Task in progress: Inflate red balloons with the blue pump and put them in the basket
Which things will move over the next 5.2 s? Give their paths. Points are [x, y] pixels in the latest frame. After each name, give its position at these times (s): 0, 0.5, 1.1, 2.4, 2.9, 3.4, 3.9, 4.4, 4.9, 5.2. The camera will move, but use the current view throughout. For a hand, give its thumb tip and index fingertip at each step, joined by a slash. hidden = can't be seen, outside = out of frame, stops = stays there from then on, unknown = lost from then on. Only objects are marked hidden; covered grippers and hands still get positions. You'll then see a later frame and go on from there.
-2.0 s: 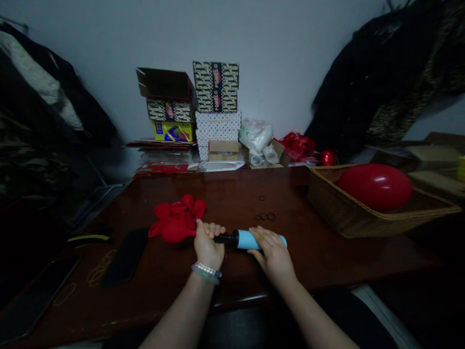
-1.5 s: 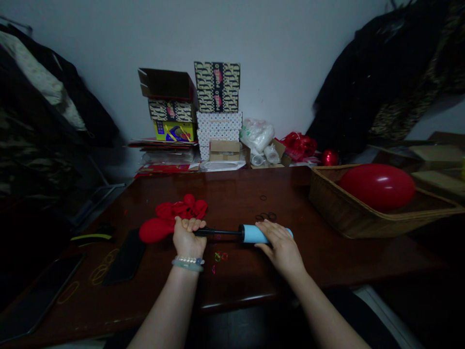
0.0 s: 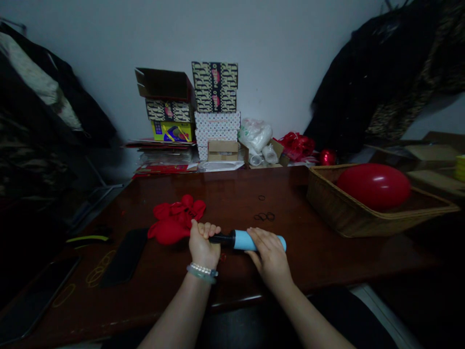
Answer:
blue hand pump: [246, 240] [244, 234] [245, 241] [247, 238] [246, 237] [249, 231] [249, 231] [247, 232] [244, 239] [240, 241]
red balloon: [171, 232] [153, 230] [171, 231] [178, 220] [184, 226] [184, 223] [183, 218] [186, 222] [186, 238] [175, 241]
left hand: [194, 218]/[200, 235] [182, 213]/[183, 230] [195, 217]/[201, 236] [199, 213]/[206, 228] [200, 209]/[214, 214] [199, 209]/[213, 207] [195, 207]/[211, 207] [212, 210]/[219, 208] [196, 209]/[203, 231] [188, 210]/[193, 229]
right hand: [249, 248]/[248, 231] [252, 244]/[251, 224] [249, 249]/[247, 230] [249, 249]/[250, 229] [250, 248]/[252, 228] [256, 242]/[258, 223] [257, 243]/[258, 223] [255, 244]/[256, 224] [246, 252]/[247, 230] [244, 254]/[245, 231]

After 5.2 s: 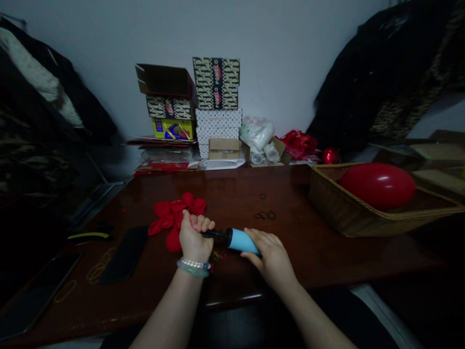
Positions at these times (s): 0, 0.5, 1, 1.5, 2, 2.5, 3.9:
blue hand pump: [240, 240] [246, 236] [241, 237] [249, 234] [244, 242] [244, 235] [245, 236]
red balloon: [174, 240] [155, 231] [148, 234] [146, 239] [162, 233] [141, 235] [146, 236]
left hand: [187, 208]/[192, 228] [183, 212]/[188, 229] [185, 211]/[189, 229] [178, 214]/[181, 230] [197, 214]/[199, 233] [178, 212]/[180, 227] [181, 214]/[183, 230]
right hand: [244, 253]/[245, 230] [254, 247]/[254, 227] [250, 249]/[250, 227] [260, 242]/[260, 225] [247, 251]/[248, 234] [255, 246]/[255, 226] [255, 247]/[255, 227]

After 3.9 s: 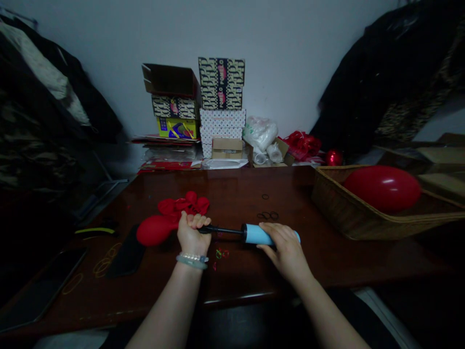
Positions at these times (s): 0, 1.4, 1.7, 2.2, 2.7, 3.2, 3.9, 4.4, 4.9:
red balloon: [155, 231] [172, 227] [165, 228] [159, 233] [160, 231] [152, 237] [175, 217] [180, 201] [185, 202]
left hand: [187, 210]/[189, 226] [203, 210]/[206, 227] [195, 210]/[199, 226] [192, 212]/[194, 227] [193, 211]/[196, 227] [184, 212]/[188, 227] [209, 203]/[212, 220] [208, 195]/[206, 208] [215, 197]/[214, 213]
right hand: [259, 245]/[260, 226] [251, 250]/[253, 229] [253, 248]/[254, 228] [259, 243]/[259, 225] [256, 245]/[257, 226] [268, 238]/[267, 221] [254, 245]/[257, 228] [261, 249]/[263, 232] [254, 250]/[257, 232]

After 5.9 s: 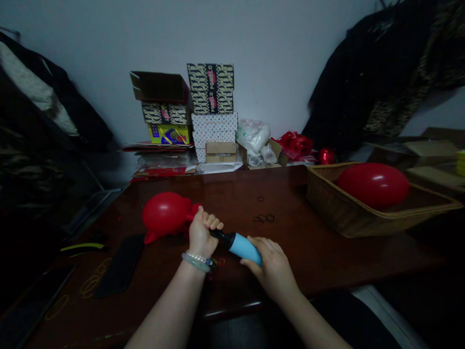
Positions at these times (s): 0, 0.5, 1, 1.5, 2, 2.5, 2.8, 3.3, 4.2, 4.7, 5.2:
blue hand pump: [242, 246] [247, 242] [243, 246] [245, 240] [243, 243] [244, 238] [246, 237] [244, 242] [246, 239] [242, 240] [249, 236]
red balloon: [165, 213] [142, 219] [164, 221] [135, 228] [156, 223] [133, 225] [134, 227] [157, 227] [154, 229] [148, 229] [132, 236]
left hand: [203, 205]/[202, 223] [183, 207]/[180, 220] [203, 209]/[203, 226] [178, 208]/[175, 223] [199, 208]/[198, 225] [179, 207]/[178, 222] [180, 208]/[178, 224] [199, 210]/[199, 227] [193, 211]/[193, 227] [192, 210]/[192, 226] [178, 212]/[177, 226]
right hand: [244, 260]/[247, 239] [256, 254]/[256, 234] [245, 258]/[247, 237] [256, 253]/[256, 233] [247, 255]/[249, 235] [254, 251]/[255, 230] [256, 250]/[257, 230] [246, 253]/[248, 233] [253, 251]/[255, 232] [248, 252]/[250, 232] [260, 245]/[261, 228]

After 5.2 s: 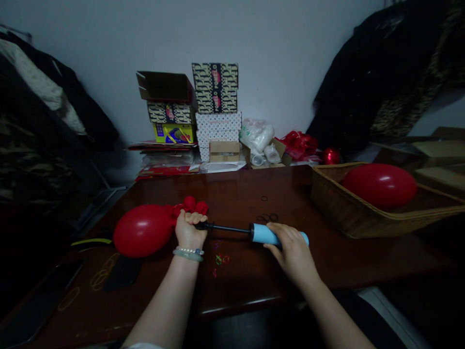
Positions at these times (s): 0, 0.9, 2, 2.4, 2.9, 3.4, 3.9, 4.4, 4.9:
red balloon: [143, 231] [148, 223] [147, 221] [139, 227] [164, 226] [132, 231] [166, 228] [131, 228] [147, 224]
left hand: [186, 209]/[186, 222] [192, 207]/[191, 220] [193, 206]/[193, 220] [186, 206]/[186, 220] [206, 208]/[207, 224] [180, 205]/[179, 220] [208, 207]/[210, 224] [182, 204]/[182, 218] [197, 206]/[198, 221]
right hand: [267, 242]/[268, 225] [260, 247]/[262, 228] [258, 247]/[260, 229] [264, 244]/[267, 228] [254, 250]/[256, 234] [263, 246]/[265, 228] [253, 250]/[255, 233] [263, 245]/[264, 228] [257, 248]/[258, 231]

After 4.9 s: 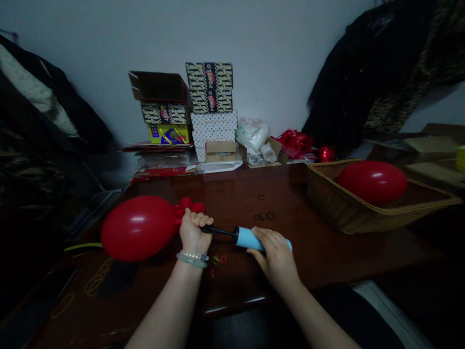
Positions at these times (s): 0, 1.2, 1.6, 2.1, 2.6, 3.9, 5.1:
red balloon: [139, 228] [140, 226] [139, 232] [132, 238] [148, 238] [138, 230] [139, 233]
left hand: [191, 207]/[192, 223] [193, 208]/[194, 225] [189, 208]/[190, 223] [182, 207]/[182, 223] [197, 208]/[198, 225] [188, 204]/[191, 222] [190, 206]/[191, 223]

